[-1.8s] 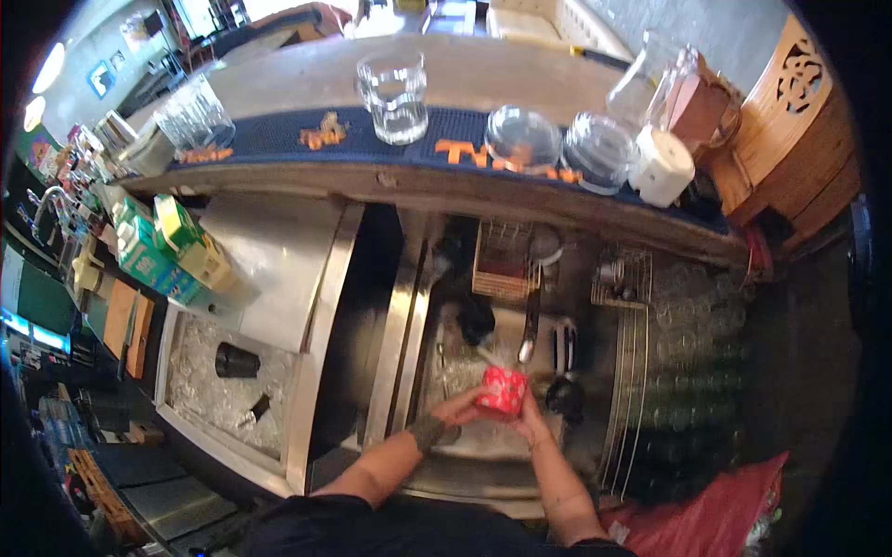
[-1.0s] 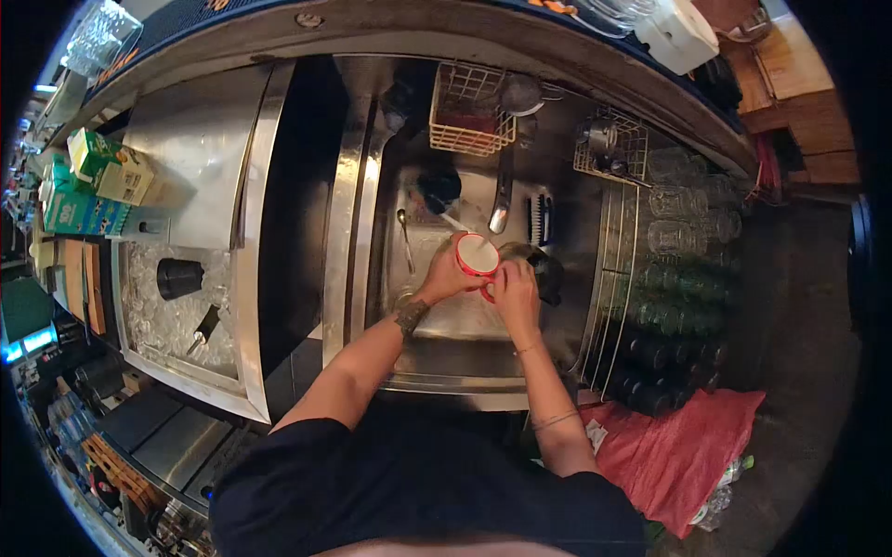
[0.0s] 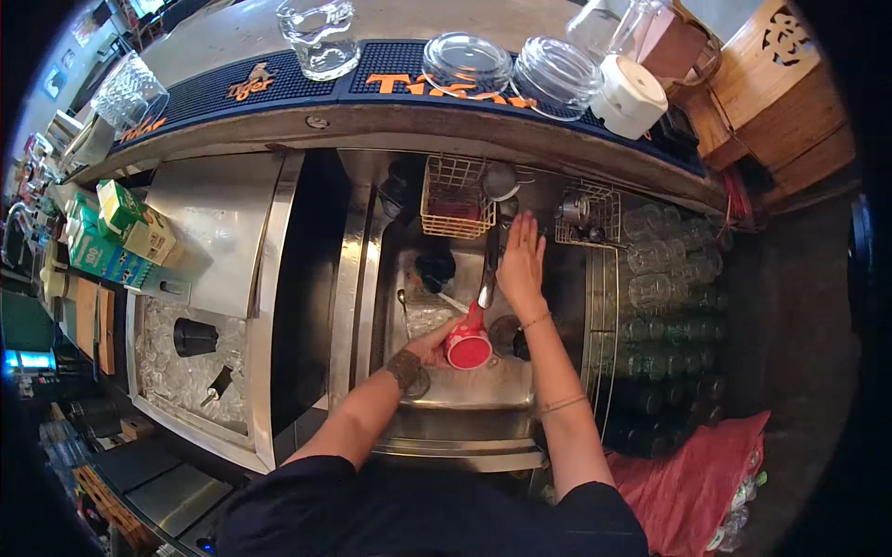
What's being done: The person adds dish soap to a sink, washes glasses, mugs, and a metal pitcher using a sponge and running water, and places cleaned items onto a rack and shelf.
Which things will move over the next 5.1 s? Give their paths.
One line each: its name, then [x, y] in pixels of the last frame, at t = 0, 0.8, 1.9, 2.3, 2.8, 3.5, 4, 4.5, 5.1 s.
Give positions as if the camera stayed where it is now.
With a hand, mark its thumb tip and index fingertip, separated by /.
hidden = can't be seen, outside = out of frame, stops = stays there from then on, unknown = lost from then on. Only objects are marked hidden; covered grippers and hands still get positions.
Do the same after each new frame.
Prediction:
red patterned mug: [468, 345] [461, 347] [457, 340] [451, 336] [454, 343] [458, 348] [461, 351] [465, 380] [491, 418]
left hand: [467, 314]/[478, 334] [474, 353]/[459, 331] [424, 331]/[420, 326] [414, 329]/[408, 328] [409, 318]/[405, 320] [417, 321]/[416, 324] [432, 295]/[430, 295] [478, 333]/[472, 334] [532, 271]/[522, 233]
right hand: [512, 245]/[518, 222] [522, 279]/[509, 284] [471, 356]/[471, 364] stops

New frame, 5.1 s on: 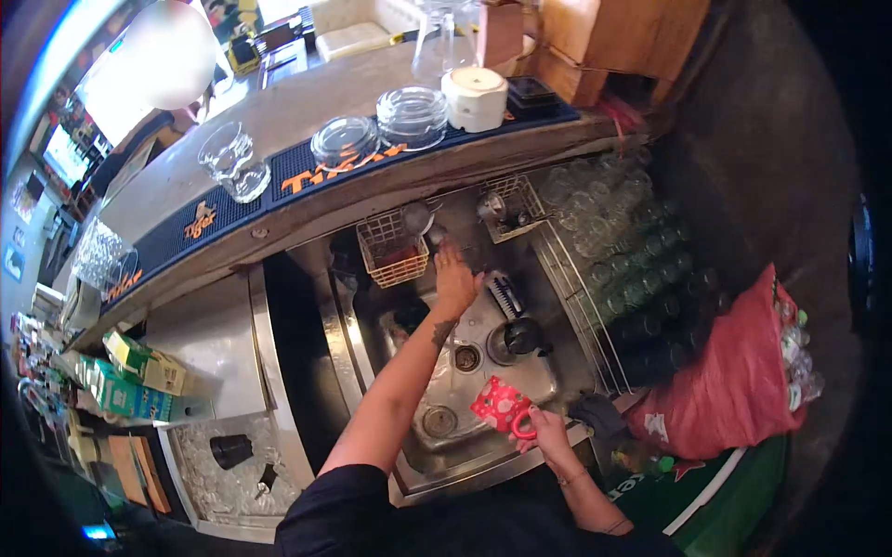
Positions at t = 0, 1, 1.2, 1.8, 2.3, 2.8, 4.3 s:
red patterned mug: [502, 407] outside hidden hidden hidden hidden hidden
left hand: [480, 276]/[456, 249] outside unknown
right hand: [531, 407]/[522, 424] outside unknown

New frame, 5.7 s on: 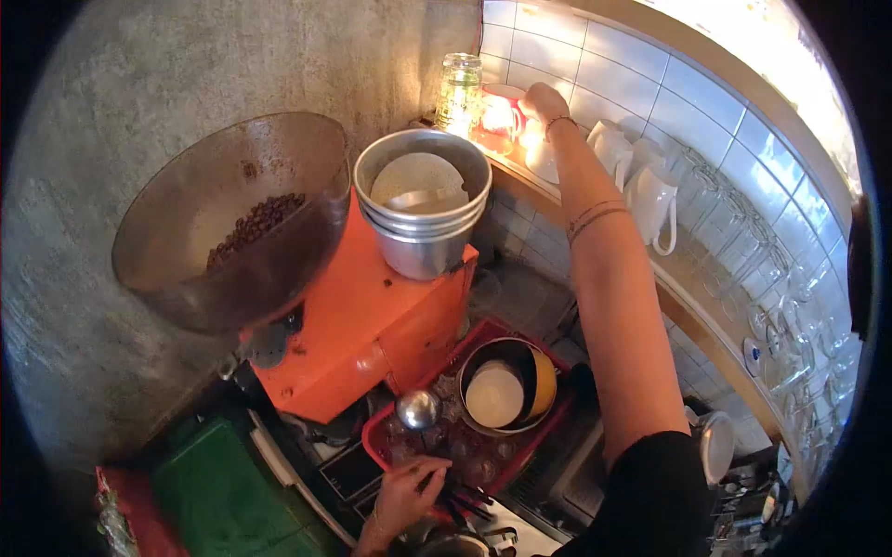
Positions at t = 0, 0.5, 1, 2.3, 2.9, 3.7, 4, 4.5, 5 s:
steel pitcher with hinged lid: [453, 546] [453, 546] [453, 546] [453, 546] [453, 546] [464, 529] [501, 545] outside hidden

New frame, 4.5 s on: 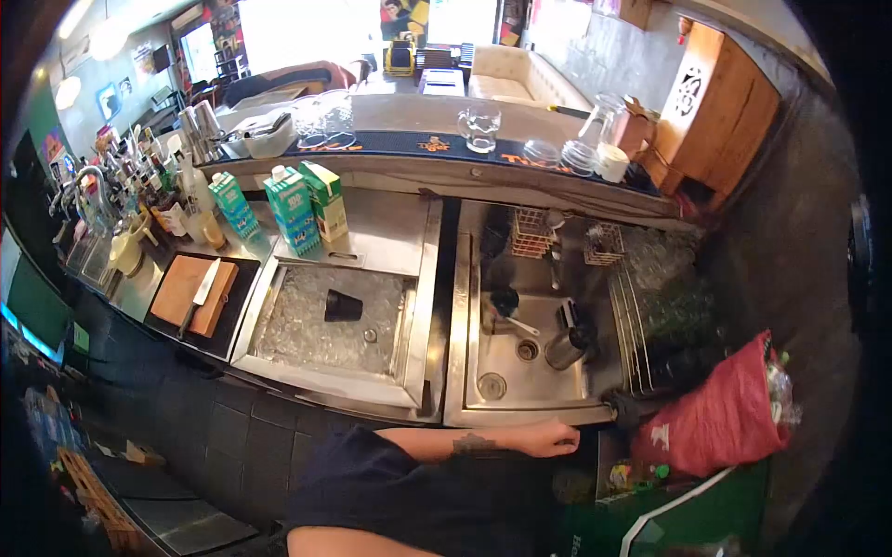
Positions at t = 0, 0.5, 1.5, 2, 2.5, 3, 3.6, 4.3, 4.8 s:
steel pitcher with hinged lid: outside [584, 364] [548, 312] [552, 311] [557, 331] [544, 336] [552, 308] [531, 333] [531, 342]
left hand: [571, 451]/[569, 449] [558, 293]/[557, 291] [557, 258]/[554, 255] [574, 274]/[568, 271] [569, 302]/[569, 298] [560, 306]/[552, 302] [581, 315]/[577, 313] [550, 306]/[540, 306] [547, 303]/[543, 314]
right hand: [697, 556]/[691, 552] [624, 361]/[619, 373] [563, 309]/[562, 325] [564, 310]/[560, 326] [572, 311]/[567, 327] [555, 341]/[552, 354] [565, 319]/[558, 321] [572, 324]/[563, 328] [577, 329]/[569, 335]

